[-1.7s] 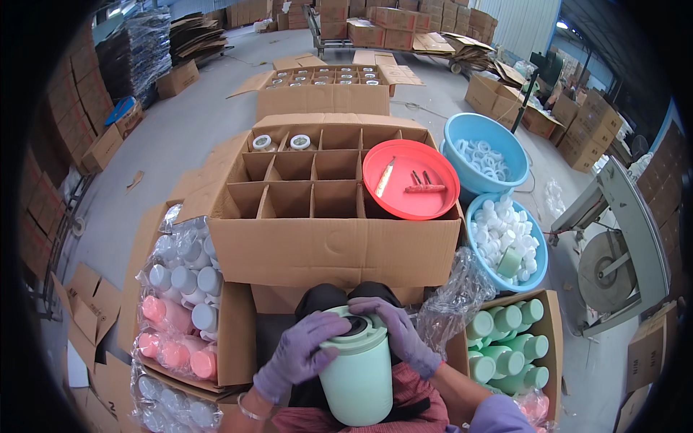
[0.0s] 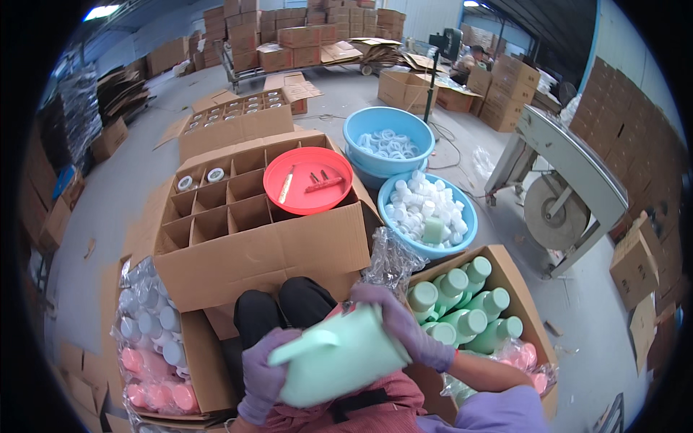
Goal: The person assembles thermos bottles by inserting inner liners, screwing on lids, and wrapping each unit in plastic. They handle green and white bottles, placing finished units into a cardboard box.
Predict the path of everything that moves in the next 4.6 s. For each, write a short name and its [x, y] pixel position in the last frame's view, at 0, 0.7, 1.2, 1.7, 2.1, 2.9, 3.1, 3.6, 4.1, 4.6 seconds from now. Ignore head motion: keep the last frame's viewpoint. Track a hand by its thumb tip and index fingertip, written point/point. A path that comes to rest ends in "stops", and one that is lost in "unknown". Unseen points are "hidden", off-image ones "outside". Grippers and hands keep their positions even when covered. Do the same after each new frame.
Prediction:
green thermos bottle: [338, 355] [338, 328] [334, 355] [284, 394] [300, 379] [253, 298] [268, 291] [260, 295] [254, 291] [266, 288]
green cup cap: [433, 231] [433, 231] [433, 231] [433, 231] [433, 231] [433, 231] [433, 231] [433, 231] [433, 231] [379, 254]
green thermos base with black center: hidden hidden [349, 312] [295, 392] [305, 379] hidden hidden hidden hidden hidden
white stopper: hidden hidden hidden hidden hidden hidden [342, 273] [357, 268] [324, 292] [338, 283]
left hand: [301, 353]/[302, 338] [306, 343]/[316, 331] [289, 349]/[298, 347] [317, 360]/[332, 363] [278, 376]/[283, 355] [246, 333]/[244, 346] [263, 331]/[260, 344] [268, 342]/[266, 355] [243, 335]/[242, 333] [255, 330]/[258, 325]
right hand: [378, 325]/[356, 296] [372, 281]/[355, 288] [349, 315]/[333, 291] [314, 404]/[304, 396] [330, 402]/[327, 392] [388, 216]/[398, 206] [323, 294]/[332, 247] [338, 266]/[342, 234] [384, 253]/[392, 229] [376, 268]/[396, 221]

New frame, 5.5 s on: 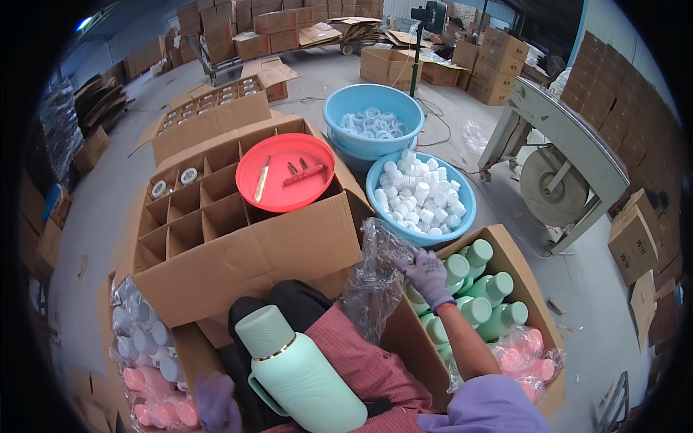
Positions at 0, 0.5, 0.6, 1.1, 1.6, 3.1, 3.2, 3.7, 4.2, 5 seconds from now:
green thermos bottle: [305, 384] [294, 371] [290, 369] [290, 369] [290, 369] [368, 387] [385, 391] [521, 313] [480, 335] [488, 339]
green cup cap: [264, 330] [272, 324] [270, 331] [270, 331] [270, 331] [355, 319] [367, 327] [544, 273] [489, 332] [496, 337]
green cup cap: [515, 314] [515, 314] [515, 314] [515, 314] [515, 314] [515, 314] [515, 314] [515, 314] [515, 314] [587, 260]
clear plastic bag: [377, 276] [303, 204] [255, 179] [250, 195] [251, 181] [364, 355] [378, 359] [521, 311] [486, 326] [491, 339]
left hand: [230, 400]/[232, 383] [294, 321]/[253, 249] [285, 292]/[234, 230] [224, 229]/[230, 223] [196, 238]/[197, 215] outside outside [376, 406]/[387, 390] [369, 402]/[379, 389] [440, 326]/[443, 315]
right hand: [389, 264]/[410, 264] [328, 98]/[309, 115] [296, 82]/[274, 91] [293, 240]/[295, 229] [285, 245]/[286, 222] [369, 377]/[367, 353] [387, 379]/[386, 359] [511, 322]/[514, 322] [483, 354]/[483, 355] [572, 271]/[594, 241]

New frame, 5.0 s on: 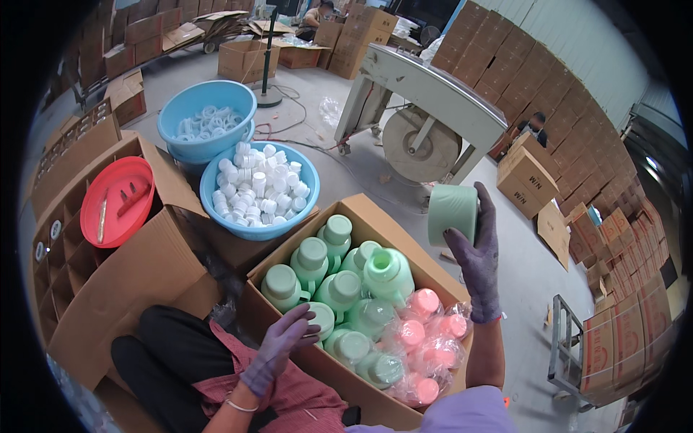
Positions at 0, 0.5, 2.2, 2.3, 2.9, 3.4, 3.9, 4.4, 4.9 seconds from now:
green thermos bottle: [389, 277] [383, 278] [142, 373] [137, 372] [138, 385] [114, 370] hidden hidden hidden
green cup cap: [453, 215] [290, 298] [256, 193] stops
green thermos base with black center: hidden hidden [144, 367] [140, 367] [132, 367] [117, 361] [78, 330] [50, 301] [55, 301]
silver glass liner: [55, 229] [55, 229] [55, 229] [55, 229] [55, 229] [55, 229] [55, 229] [55, 229] [70, 226]
left hand: [298, 323]/[304, 308] [280, 296]/[289, 299] [112, 400]/[116, 373] [111, 398]/[115, 371] [120, 398]/[117, 347] [119, 400]/[128, 367] [96, 364]/[89, 345] [54, 313]/[59, 308] [53, 322]/[53, 309]
right hand: [435, 232]/[461, 192] [367, 276]/[379, 254] [161, 368]/[138, 343] [159, 372]/[135, 343] [156, 371]/[133, 342] [131, 362]/[136, 361] [90, 316]/[111, 338] [59, 313]/[36, 274] [68, 236]/[64, 221]

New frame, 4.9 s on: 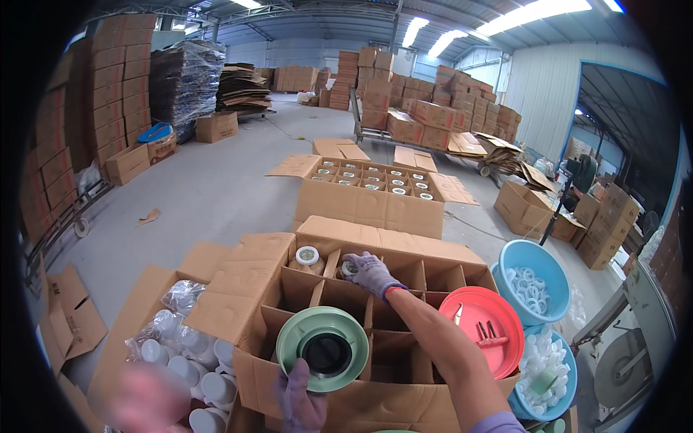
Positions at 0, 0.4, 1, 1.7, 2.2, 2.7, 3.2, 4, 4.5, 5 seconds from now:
green thermos base with black center: [323, 350] [295, 327] outside outside outside hidden hidden outside outside outside
silver glass liner: [351, 268] [380, 309] outside hidden hidden hidden hidden hidden hidden hidden
left hand: [297, 363]/[304, 347] [321, 330]/[353, 312] outside outside outside outside outside outside outside outside
right hand: [344, 276]/[345, 257] [390, 357]/[388, 314] outside/[415, 431] outside outside outside outside outside outside outside

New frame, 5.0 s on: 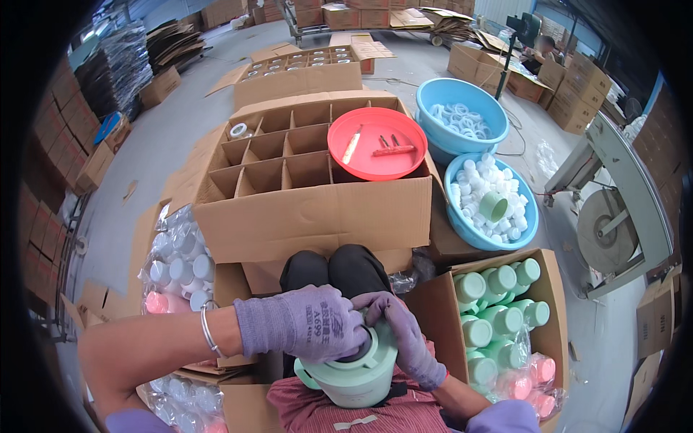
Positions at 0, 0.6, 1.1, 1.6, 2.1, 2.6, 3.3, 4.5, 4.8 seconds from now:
green thermos bottle: [353, 377] [336, 346] [382, 338] [315, 320] [336, 268] [340, 271] [329, 248] [307, 290] [317, 304]
green cup cap: [493, 206] [493, 206] [493, 206] [493, 206] [493, 206] [493, 206] [481, 195] [367, 316] [335, 214]
green thermos base with black center: [353, 344] [338, 298] [376, 306] hidden hidden hidden hidden hidden [301, 381]
white stopper: hidden hidden hidden hidden [424, 283] [414, 271] [402, 256] hidden hidden
left hand: [336, 342]/[336, 336] [325, 284]/[339, 280] [329, 317]/[337, 314] [256, 332]/[277, 337] [288, 309]/[302, 295] [309, 318]/[330, 303] [292, 300]/[317, 286] [313, 335]/[323, 329] [295, 316]/[286, 296]
right hand: [379, 312]/[368, 321] [344, 275]/[331, 252] [406, 314]/[387, 305] [485, 245]/[496, 237] [398, 294]/[429, 263] [413, 263]/[415, 235] [469, 209]/[490, 188] [389, 342]/[365, 357] [354, 230]/[342, 229]

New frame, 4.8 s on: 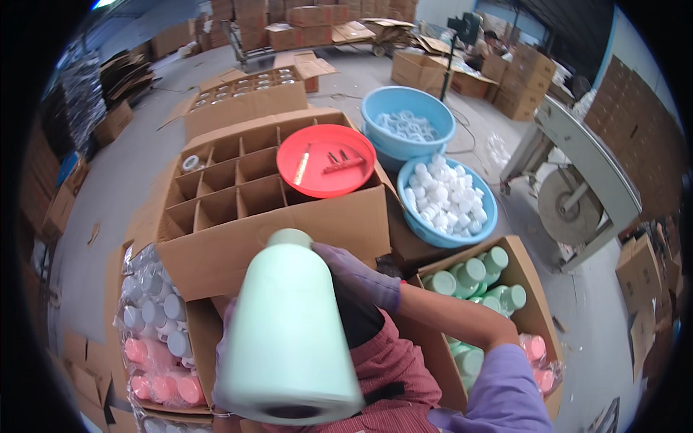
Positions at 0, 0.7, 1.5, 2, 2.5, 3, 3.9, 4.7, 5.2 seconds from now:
green thermos bottle: [288, 330] [315, 353] [315, 353] [315, 353] [320, 387] [393, 358] [519, 313] [523, 327] [523, 327]
green cup cap: [289, 239] [287, 294] [287, 294] [287, 294] [281, 349] [375, 321] [527, 293] [524, 314] [522, 325]
clear plastic bag: hidden [373, 287] [312, 173] [290, 233] [294, 314] [365, 342] [525, 307] [530, 324] [530, 324]
left hand: [271, 346]/[257, 328] [228, 325]/[229, 298] [304, 232]/[301, 218] [251, 314]/[246, 309] [272, 412]/[276, 419] [439, 431]/outside [406, 382]/[415, 379] [399, 385]/[411, 383] [405, 371]/[415, 373]
right hand: [311, 252]/[299, 253] [385, 291]/[390, 288] [366, 142]/[386, 116] [348, 260]/[350, 245] [372, 392]/[364, 382] [405, 389]/[414, 353] [513, 333]/[518, 328] [502, 312]/[499, 313] [495, 314]/[495, 313]

